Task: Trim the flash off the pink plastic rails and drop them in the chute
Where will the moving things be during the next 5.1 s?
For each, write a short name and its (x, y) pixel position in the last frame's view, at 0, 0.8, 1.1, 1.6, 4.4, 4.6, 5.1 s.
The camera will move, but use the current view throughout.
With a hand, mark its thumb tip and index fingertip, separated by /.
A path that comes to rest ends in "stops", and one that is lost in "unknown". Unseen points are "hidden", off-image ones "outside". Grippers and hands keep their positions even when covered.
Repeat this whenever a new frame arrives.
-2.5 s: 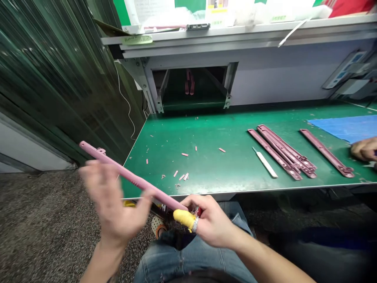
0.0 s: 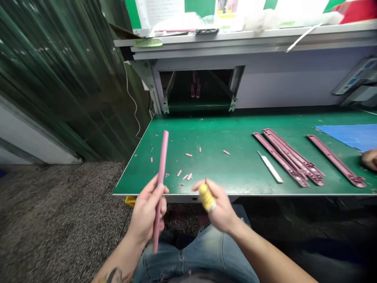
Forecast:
pink plastic rail: (160, 189) (157, 182) (160, 180) (158, 178) hidden hidden hidden
black smartphone: (207, 31) (207, 31) (207, 31) (207, 31) (215, 96) (205, 134) (195, 157)
small red-handled trimming knife: (206, 186) (171, 234) (171, 223) (173, 243) (230, 103) (217, 141) (211, 157)
left hand: (165, 188)/(165, 180) (157, 169)/(163, 165) (157, 169)/(168, 161) (160, 169)/(162, 162) (180, 149)/(182, 146) (186, 147)/(194, 143) (190, 163)/(196, 153)
right hand: (197, 195)/(193, 195) (164, 246)/(175, 234) (161, 241)/(177, 230) (173, 255)/(165, 255) (216, 109)/(215, 107) (204, 150)/(204, 137) (197, 175)/(204, 146)

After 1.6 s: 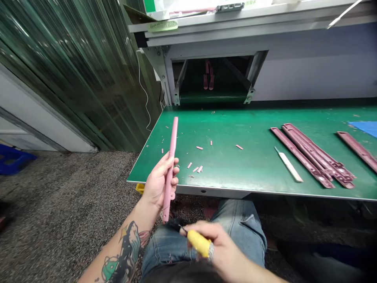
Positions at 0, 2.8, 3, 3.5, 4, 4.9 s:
black smartphone: (230, 8) (235, 84) (219, 126) (207, 149) (195, 147) (170, 132)
small red-handled trimming knife: (184, 230) (252, 90) (234, 133) (225, 149) (221, 147) (222, 105)
left hand: (173, 158)/(175, 152) (193, 140)/(194, 138) (200, 138)/(207, 135) (204, 154)/(209, 145) (193, 145)/(201, 146) (165, 127)/(163, 128)
right hand: (185, 240)/(176, 239) (236, 97)/(234, 96) (220, 141)/(219, 128) (210, 167)/(219, 138) (206, 163)/(211, 132) unknown

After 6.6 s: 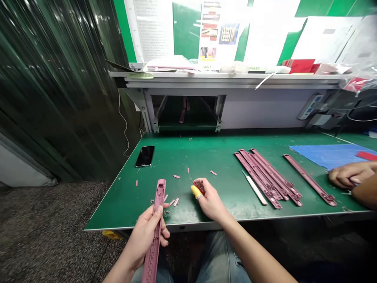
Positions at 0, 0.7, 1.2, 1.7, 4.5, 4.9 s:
pink plastic rail: (154, 236) (156, 241) (159, 241) (155, 237) (161, 250) (156, 226)
small red-handled trimming knife: (196, 186) (188, 201) (191, 206) (190, 209) (179, 197) outside
left hand: (165, 206)/(168, 204) (171, 217)/(172, 215) (172, 225)/(172, 240) (168, 230)/(171, 212) (167, 215)/(170, 209) (154, 178)/(160, 176)
right hand: (194, 190)/(193, 182) (191, 207)/(184, 199) (191, 213)/(186, 206) (193, 211)/(192, 217) (181, 203)/(184, 204) outside

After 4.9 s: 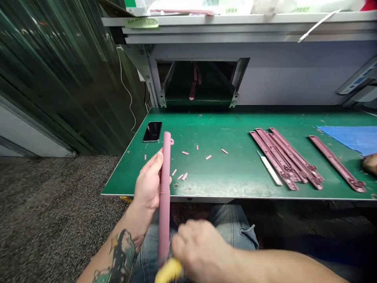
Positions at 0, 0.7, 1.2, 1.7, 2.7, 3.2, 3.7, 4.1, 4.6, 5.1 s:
pink plastic rail: (165, 197) (172, 216) (158, 187) (170, 209) (124, 177) (120, 196) (98, 173) (147, 206) (135, 194) (135, 172)
small red-handled trimming knife: (172, 253) (189, 164) (190, 163) (190, 162) (178, 217) (179, 207) (183, 220) (211, 186) (209, 187) (189, 199)
left hand: (162, 151)/(168, 149) (179, 181)/(180, 172) (160, 148)/(161, 143) (179, 174)/(179, 164) (103, 158)/(118, 142) (120, 196)/(105, 139) (77, 175)/(103, 134) (177, 215)/(187, 193) (168, 205)/(183, 190) (162, 205)/(183, 195)
right hand: (174, 259)/(180, 258) (180, 173)/(189, 168) outside/(187, 279) (180, 178)/(187, 165) (183, 223)/(177, 219) (191, 210)/(180, 205) (170, 233)/(169, 211) (207, 208)/(196, 207) (209, 191)/(199, 193) (190, 199)/(198, 206)

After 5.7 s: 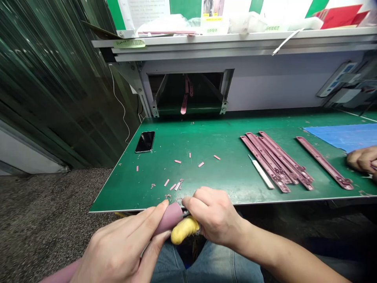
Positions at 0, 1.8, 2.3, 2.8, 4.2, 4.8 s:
pink plastic rail: (118, 245) (273, 156) hidden hidden hidden hidden
pink plastic rail: (184, 101) (184, 101) (174, 104) (163, 113) (151, 216) (148, 214)
small red-handled trimming knife: (186, 213) hidden (192, 118) (195, 122) (194, 194) (186, 196)
right hand: (187, 211)/(190, 214) (269, 165)/(273, 155) (189, 122)/(192, 122) (184, 125)/(186, 130) (199, 198)/(187, 187) (188, 201)/(173, 188)

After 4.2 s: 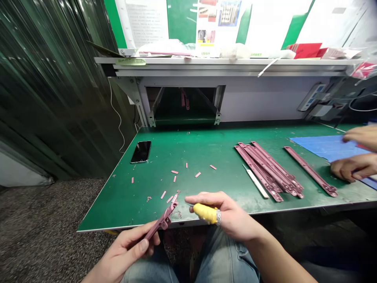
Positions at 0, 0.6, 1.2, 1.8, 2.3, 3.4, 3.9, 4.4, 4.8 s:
pink plastic rail: (150, 233) (149, 230) (141, 232) (173, 237) (157, 237) (170, 232) (166, 236) (175, 234) (155, 220)
small red-handled trimming knife: (193, 208) (186, 210) (193, 196) (184, 190) (164, 264) (185, 179) (187, 185) (183, 184) outside
left hand: (148, 237)/(161, 221) (144, 240)/(147, 221) (143, 238)/(135, 211) (170, 219)/(172, 212) (158, 192)/(162, 185) (171, 203)/(171, 193) (171, 208)/(173, 200) (173, 211)/(172, 197) (159, 180)/(157, 171)
right hand: (198, 211)/(186, 201) (188, 216)/(173, 203) (193, 205)/(183, 189) (179, 198)/(189, 198) (168, 279)/(175, 276) (189, 182)/(185, 175) (182, 194)/(181, 188) (182, 190)/(189, 191) outside

